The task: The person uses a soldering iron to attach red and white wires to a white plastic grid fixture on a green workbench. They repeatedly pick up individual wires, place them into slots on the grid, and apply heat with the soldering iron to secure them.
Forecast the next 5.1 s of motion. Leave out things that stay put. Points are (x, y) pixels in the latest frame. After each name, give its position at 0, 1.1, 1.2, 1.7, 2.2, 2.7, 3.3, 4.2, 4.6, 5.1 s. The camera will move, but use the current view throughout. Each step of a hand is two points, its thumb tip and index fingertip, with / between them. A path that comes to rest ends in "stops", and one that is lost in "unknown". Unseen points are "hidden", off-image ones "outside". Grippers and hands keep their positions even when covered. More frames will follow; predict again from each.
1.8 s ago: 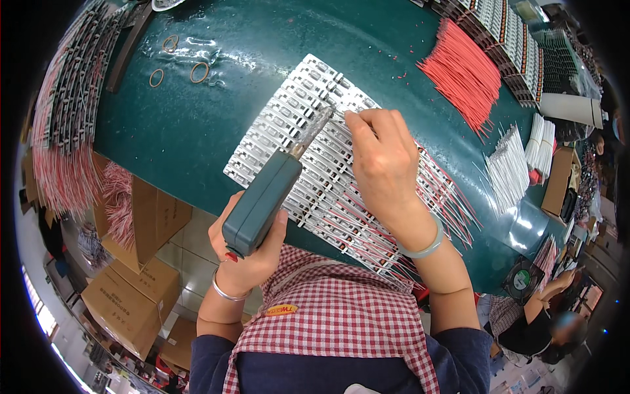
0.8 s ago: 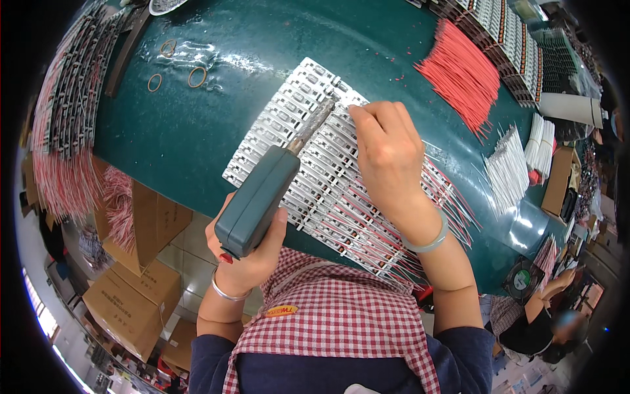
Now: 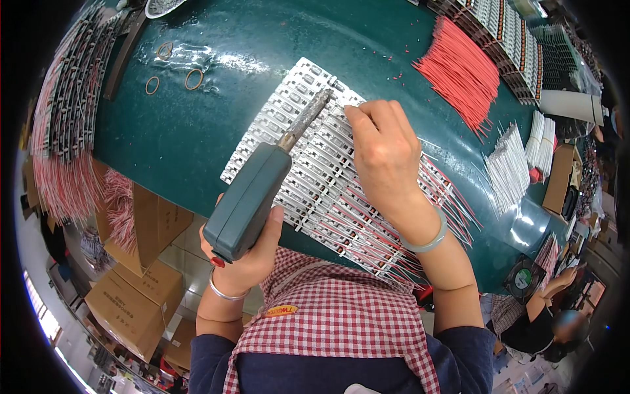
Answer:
dark green soldering gun: (250, 197) (271, 178) (272, 178) (238, 193) (274, 171) (244, 179) (119, 141) (138, 174) (130, 148) (136, 161)
small bunch of white wires: (341, 108) (349, 96) (349, 96) (349, 95) (349, 94) (348, 94) hidden hidden hidden hidden
small bunch of red wires: hidden hidden hidden hidden hidden hidden hidden (446, 88) (407, 58) hidden
left hand: (278, 209)/(265, 191) (287, 196)/(280, 184) (288, 197)/(280, 185) (274, 208)/(258, 190) (291, 193)/(282, 182) (274, 197)/(259, 185) (157, 135)/(153, 125) (179, 179)/(171, 161) (171, 174)/(171, 162) (164, 141)/(150, 141)
right hand: (357, 130)/(353, 111) (368, 116)/(360, 102) (368, 116)/(361, 103) (368, 115)/(363, 109) (369, 115)/(366, 112) (368, 116)/(363, 114) (340, 129)/(341, 127) (441, 89)/(449, 80) (418, 66)/(421, 63) (407, 43)/(411, 42)

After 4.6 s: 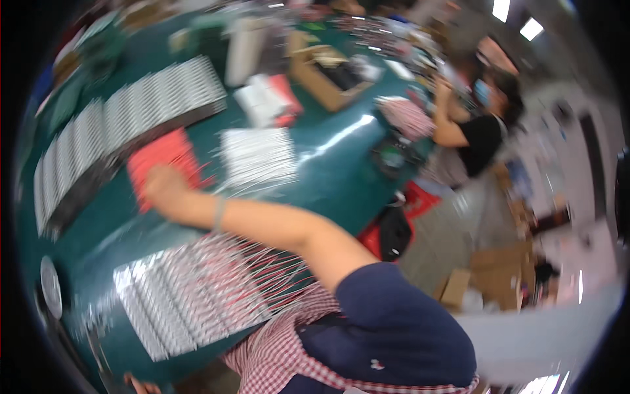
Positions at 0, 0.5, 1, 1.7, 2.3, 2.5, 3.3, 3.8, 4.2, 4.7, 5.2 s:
dark green soldering gun: (110, 382) (118, 385) (125, 388) (157, 346) (155, 337) (155, 338) (162, 351) (163, 354) (164, 356) (167, 357) (166, 352)
small bunch of red wires: (147, 200) hidden hidden (143, 267) (143, 268) (143, 268) (144, 277) (143, 277) (143, 276) (146, 284) (147, 284)
left hand: (134, 379)/(130, 375) (118, 369)/(114, 374) (141, 379)/(126, 374) (173, 344)/(161, 342) (168, 337)/(159, 335) (170, 338)/(160, 336) (177, 349)/(166, 346) unknown
right hand: (155, 194)/(155, 190) (131, 201)/(133, 197) (154, 232)/(150, 231) (157, 261)/(141, 262) (158, 263)/(141, 261) (158, 263)/(142, 261) (160, 274)/(142, 269) (156, 274)/(142, 269) (155, 274)/(143, 270) (161, 281)/(145, 276) (159, 281)/(146, 276)

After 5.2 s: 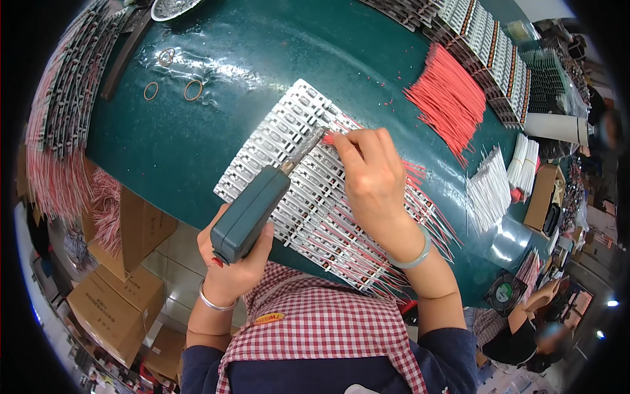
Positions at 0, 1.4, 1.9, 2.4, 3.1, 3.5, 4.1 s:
dark green soldering gun: (252, 211) (240, 223) (230, 230) (242, 229) (224, 241) (236, 238) (223, 247)
small bunch of red wires: (330, 140) (322, 146) (315, 155) (315, 154) (310, 162) stops
left hand: (269, 225)/(262, 212) (261, 237)/(253, 223) (253, 242)/(243, 226) (256, 243)/(251, 229) (248, 252)/(235, 233) (253, 252)/(244, 236) (248, 257)/(237, 240)
right hand: (344, 156)/(343, 136) (337, 162)/(335, 142) (332, 174)/(329, 152) (330, 172)/(328, 153) (327, 182)/(324, 160) stops

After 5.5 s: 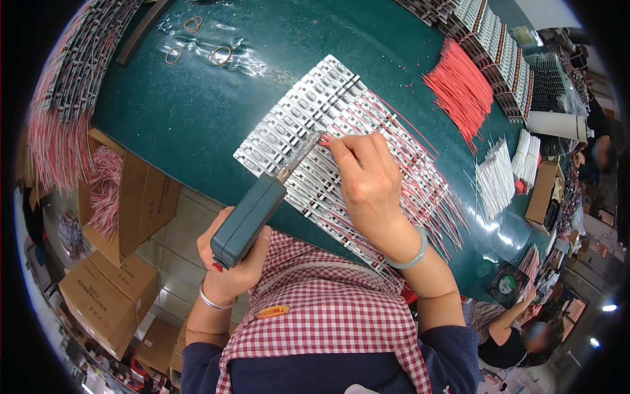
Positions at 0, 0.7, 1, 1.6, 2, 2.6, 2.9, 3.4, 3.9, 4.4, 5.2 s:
dark green soldering gun: (249, 217) (233, 229) (241, 227) (233, 231) (228, 236) (240, 231) (238, 233) (225, 241) (233, 240) (225, 246) (230, 247)
small bunch of red wires: (326, 142) (323, 148) (321, 148) (320, 149) (319, 152) (314, 156) (313, 156) (312, 160) (306, 164) (305, 162) (298, 172)
left hand: (264, 232)/(257, 217) (256, 239)/(247, 221) (258, 240)/(251, 224) (254, 241)/(247, 227) (252, 245)/(242, 230) (255, 244)/(248, 231) (254, 246)/(246, 231) (249, 251)/(239, 236) (250, 252)/(243, 240) (247, 255)/(237, 241) (246, 259)/(239, 247)
right hand: (340, 159)/(338, 140) (338, 164)/(337, 145) (336, 164)/(333, 146) (335, 164)/(333, 146) (334, 166)/(334, 150) (329, 169)/(327, 154) (327, 170)/(327, 155) (327, 178)/(324, 158) (319, 178)/(317, 161) (317, 177)/(318, 164) (314, 186)/(309, 169)

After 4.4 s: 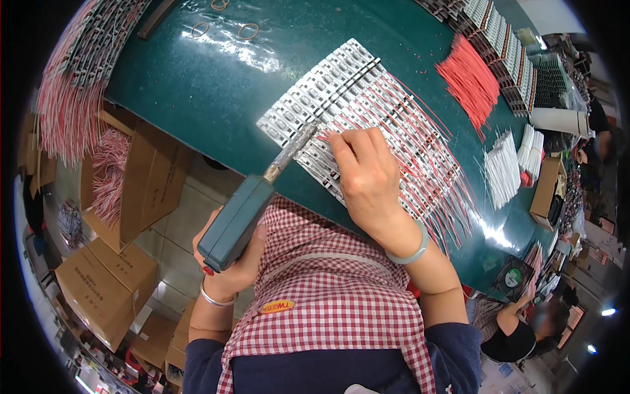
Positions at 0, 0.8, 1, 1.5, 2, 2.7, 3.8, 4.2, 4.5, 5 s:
dark green soldering gun: (237, 220) (243, 221) (244, 220) (231, 228) (235, 231) (227, 235) (235, 234) (216, 233) (212, 201) (241, 172)
small bunch of red wires: (326, 136) (318, 145) (318, 145) (317, 146) (316, 151) (315, 151) (310, 156) (313, 155) hidden hidden
left hand: (260, 230)/(251, 215) (259, 234)/(252, 221) (261, 234)/(253, 221) (254, 238)/(245, 221) (253, 242)/(246, 228) (251, 244)/(241, 229) (252, 246)/(246, 233) (242, 245)/(231, 231) (248, 225)/(232, 198) (272, 188)/(259, 158)
right hand: (337, 151)/(338, 137) (333, 160)/(330, 142) (333, 160)/(330, 144) (334, 162)/(330, 144) (326, 166)/(325, 154) (327, 166)/(325, 156) (322, 173)/(320, 161) (326, 173)/(322, 161) (407, 110)/(413, 89) (400, 98)/(414, 103)

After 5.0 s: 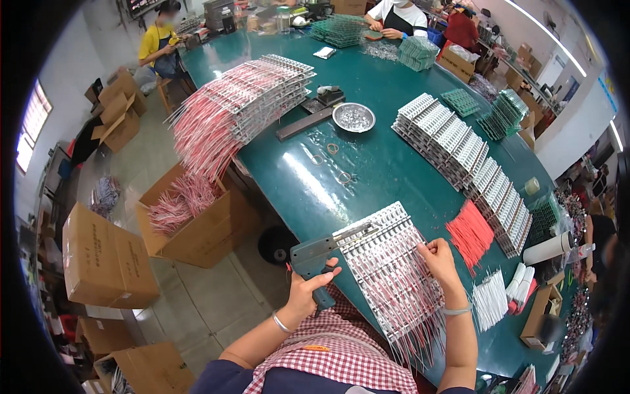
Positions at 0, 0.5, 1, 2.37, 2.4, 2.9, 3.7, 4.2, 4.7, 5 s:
dark green soldering gun: (314, 258) (224, 248) (184, 276) (259, 232) (267, 229) (300, 211) (326, 196) (321, 192) (313, 183) (320, 204)
white grid panel with wires: (391, 271) (370, 210) (245, 89) (253, 84) stops
white grid panel: (441, 133) (441, 133) (441, 133) (402, 242) (403, 245) (397, 246) (390, 248) stops
small bunch of red wires: hidden hidden hidden hidden hidden hidden (460, 243) (459, 242) (476, 255) (483, 262)
left hand: (329, 275)/(327, 255) (246, 257)/(236, 246) (204, 277)/(195, 269) (278, 249)/(279, 236) (286, 247)/(288, 235) (317, 228)/(314, 217) (339, 214)/(334, 202) (335, 208)/(328, 193) (329, 198)/(322, 184) (336, 225)/(330, 201)
right hand: (420, 246)/(430, 251) (401, 185)/(400, 176) (281, 69)/(285, 72) (422, 300)/(424, 281) (416, 311)/(418, 293) unknown

